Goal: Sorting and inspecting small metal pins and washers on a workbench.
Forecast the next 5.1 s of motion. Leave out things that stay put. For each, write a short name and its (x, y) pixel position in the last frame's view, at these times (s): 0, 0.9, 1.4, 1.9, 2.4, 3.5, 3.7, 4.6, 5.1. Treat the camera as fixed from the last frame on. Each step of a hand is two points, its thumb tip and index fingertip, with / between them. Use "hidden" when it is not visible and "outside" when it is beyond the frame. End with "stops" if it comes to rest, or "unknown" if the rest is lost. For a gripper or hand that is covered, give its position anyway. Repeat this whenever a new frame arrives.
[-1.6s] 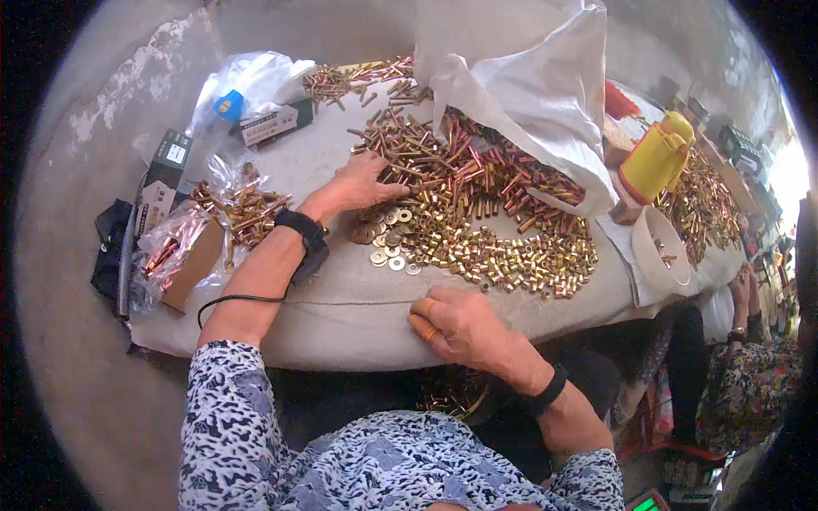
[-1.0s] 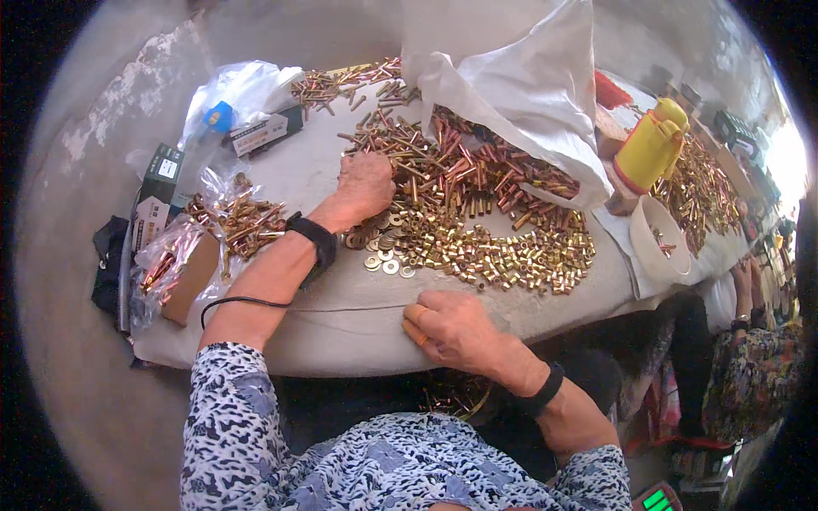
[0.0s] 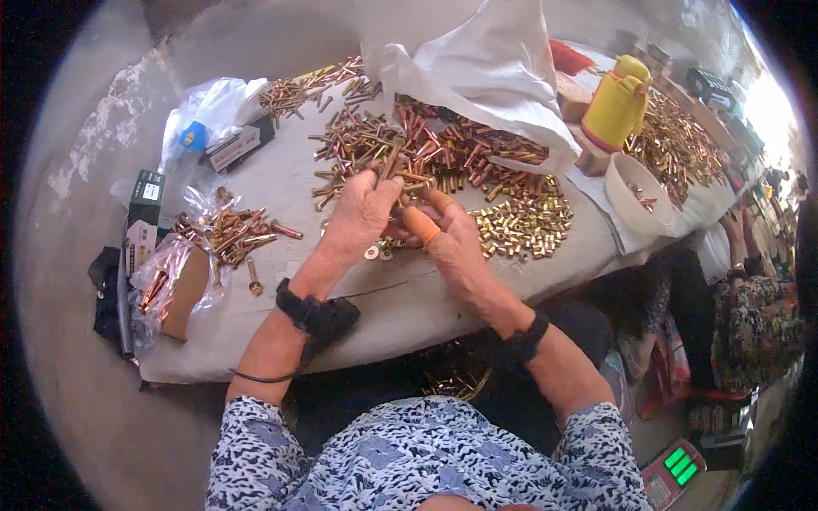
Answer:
bunch of brass bolts: (389, 166) (413, 207) (396, 246) (390, 257) (404, 282) (402, 259) (400, 260) (400, 258) (400, 265)
left hand: (399, 176)/(401, 188) (439, 233)/(438, 227) (413, 235)/(421, 236) (406, 253)/(411, 250) (424, 290)/(427, 289) (384, 253)/(400, 256) (378, 263)/(396, 256) (370, 263)/(382, 258) (371, 275)/(379, 264)
right hand: (411, 209)/(414, 185) (426, 207)/(415, 192) (439, 194)/(433, 194) (431, 222)/(426, 217) (400, 272)/(397, 250) (416, 238)/(414, 231) (419, 238)/(417, 227) (420, 238)/(416, 230) (418, 248)/(414, 240)

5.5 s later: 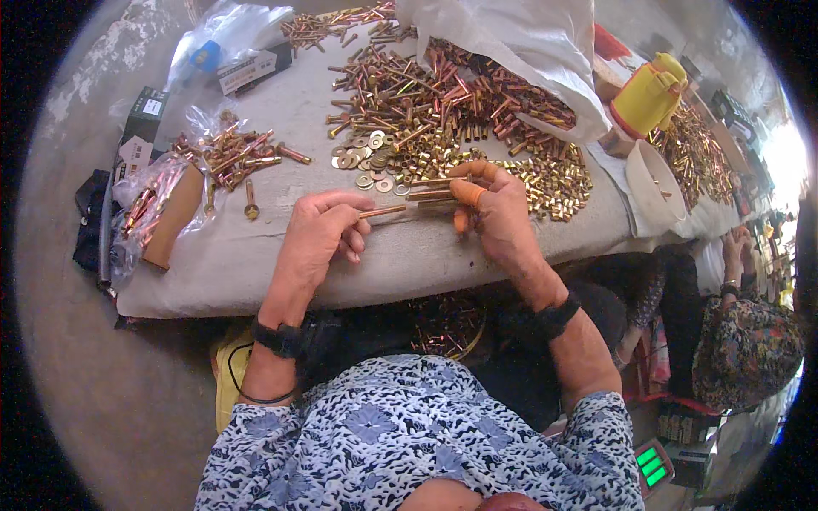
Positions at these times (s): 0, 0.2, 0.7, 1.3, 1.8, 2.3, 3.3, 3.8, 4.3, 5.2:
bunch of brass bolts: (431, 192) (426, 193) (415, 191) (355, 225) (358, 230) (360, 230) (364, 231) (377, 225) (357, 213) (358, 220)
brass hex bolt: hidden hidden hidden hidden (374, 230) (376, 226) (388, 239) (421, 220) (402, 202) (404, 216)
flat brass washer: hidden hidden hidden hidden (402, 185) (402, 183) (394, 216) (412, 238) (402, 203) (397, 219)
left hand: (358, 214)/(370, 206) (367, 240)/(370, 230) (377, 219)/(391, 238) (358, 203)/(369, 207) (371, 224)/(375, 220) (373, 221)/(375, 216) (385, 229)/(391, 223) (402, 212)/(403, 222) (381, 214)/(373, 222) (381, 226)/(381, 230)
right hand: (454, 184)/(452, 176) (447, 190)/(448, 178) (431, 204)/(434, 184) (405, 262)/(394, 238) (411, 204)/(410, 195) (415, 201)/(414, 195) (403, 224)/(402, 211) (440, 199)/(444, 198) (467, 161)/(468, 147) (431, 65)/(431, 56)

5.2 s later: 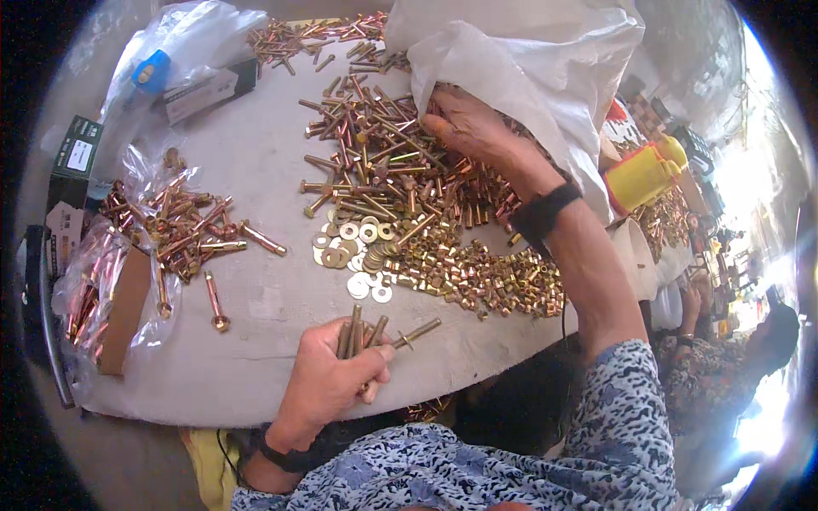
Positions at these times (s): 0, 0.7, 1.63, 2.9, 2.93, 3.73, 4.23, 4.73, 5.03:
bunch of brass bolts: (359, 340) (365, 346) (362, 341) (389, 337) (386, 338) (388, 335) (384, 334) stops
brass hex bolt: (413, 336) (420, 346) (416, 341) (439, 334) (437, 332) (437, 328) (435, 326) stops
flat brass washer: (405, 340) (412, 350) (407, 345) (433, 338) (429, 337) (429, 334) stops
copper-coloured metal sleeve: hidden hidden hidden hidden hidden hidden (474, 225) (496, 261) (477, 284)
left hand: (389, 350)/(385, 348) (392, 359)/(389, 356) (390, 353)/(387, 349) (418, 350)/(413, 352) (414, 349)/(410, 351) (413, 343)/(407, 350) stops
right hand: (429, 118)/(427, 104) (466, 182)/(467, 173) (486, 192)/(478, 176) (546, 244)/(540, 234) (544, 251)/(538, 241) (468, 289)/(471, 267) (469, 246)/(479, 240) (499, 269)/(497, 241) (485, 289)/(477, 258)

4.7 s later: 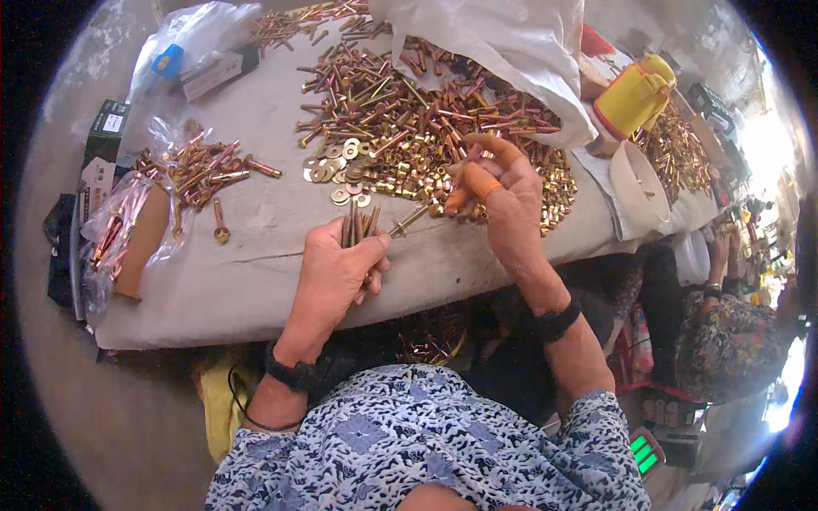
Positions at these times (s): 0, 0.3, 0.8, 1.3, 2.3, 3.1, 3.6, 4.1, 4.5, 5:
bunch of brass bolts: (359, 229) (361, 229) (362, 231) (360, 230) (369, 234) (374, 240) (358, 231) stops
brass hex bolt: (406, 222) (409, 222) (411, 225) (410, 223) (416, 237) (408, 254) (408, 231) (408, 226) (408, 231) (409, 234)
copper-coloured metal sleeve: (468, 162) (452, 186) (453, 197) (454, 200) (449, 226) (413, 255) (410, 231) (409, 225) (410, 231) (410, 234)
small brass cone nut: hidden hidden hidden hidden hidden hidden (438, 212) (437, 216) (434, 224) (434, 228)
left hand: (385, 237)/(381, 246) (387, 238)/(383, 247) (388, 240)/(384, 248) (387, 240)/(382, 244) (393, 249)/(389, 255) (402, 253)/(395, 259) (387, 238)/(379, 248) stops
right hand: (470, 168)/(468, 146) (456, 185)/(451, 163) (458, 195)/(452, 177) (473, 188)/(464, 182) (448, 236)/(450, 223) (425, 254)/(426, 253) (436, 216)/(439, 206) (442, 213)/(443, 199) (438, 218)/(430, 207) (437, 224)/(436, 220)

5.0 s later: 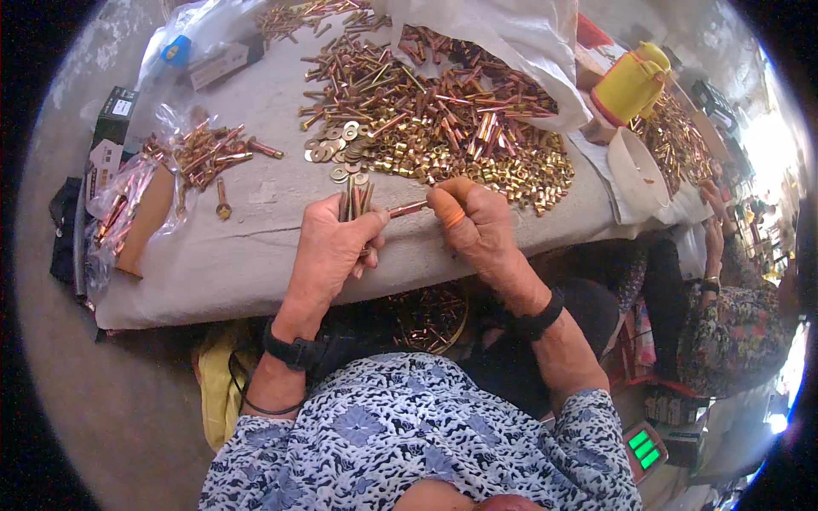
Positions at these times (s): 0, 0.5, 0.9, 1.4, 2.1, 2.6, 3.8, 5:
bunch of brass bolts: (355, 204) (357, 205) (357, 205) (357, 204) (354, 204) (359, 214) (331, 217) (329, 224)
brass hex bolt: (405, 210) (407, 210) (408, 209) (410, 208) (408, 207) (412, 214) (210, 205) (210, 205)
copper-coloured metal sleeve: (406, 210) (408, 210) (408, 210) (408, 209) (406, 207) (412, 214) (208, 203) (208, 203)
small brass cone nut: (429, 203) (430, 204) (430, 203) (434, 201) (432, 200) (439, 209) (201, 194) (201, 194)
brass hex bolt: hidden hidden hidden hidden hidden hidden (346, 194) (360, 213)
right hand: (433, 201)/(432, 198) (434, 202)/(427, 200) (431, 204)/(433, 204) (442, 195)/(453, 199) (438, 198)/(450, 196) (440, 208)/(446, 201) (455, 178)/(458, 167) (371, 211)/(372, 189)

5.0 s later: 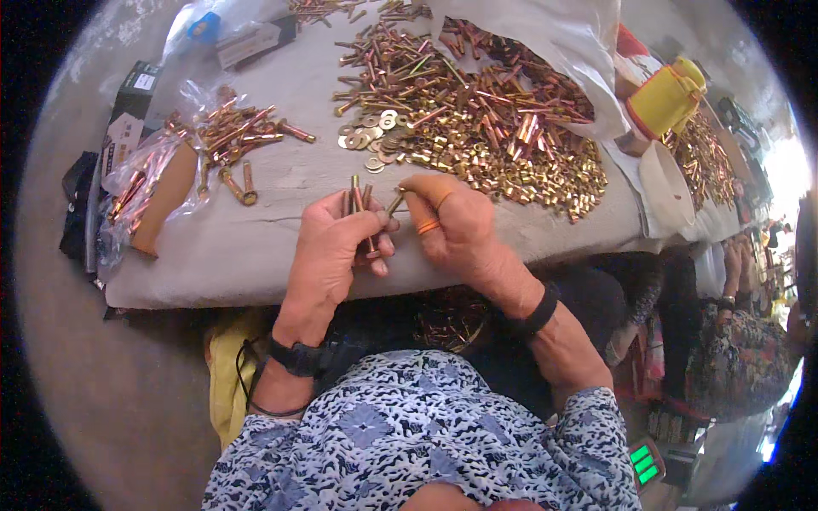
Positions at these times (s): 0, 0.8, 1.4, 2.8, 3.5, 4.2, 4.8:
bunch of brass bolts: (360, 215) (403, 222) (401, 220) (409, 211) stops
brass hex bolt: (394, 206) (448, 203) (448, 203) (460, 209) (464, 216) (466, 214) (470, 219)
copper-coloured metal sleeve: hidden hidden hidden (496, 197) (521, 174) (503, 195) (466, 220)
left hand: (384, 210)/(380, 210) (426, 215)/(426, 222) (430, 218)/(425, 222) (440, 220)/(433, 226) (443, 228)/(434, 233) stops
right hand: (406, 205)/(408, 182) (472, 177)/(463, 177) (524, 163)/(519, 160) (505, 202)/(500, 184) (518, 187)/(518, 163) (509, 193)/(503, 181) (503, 197)/(505, 188)

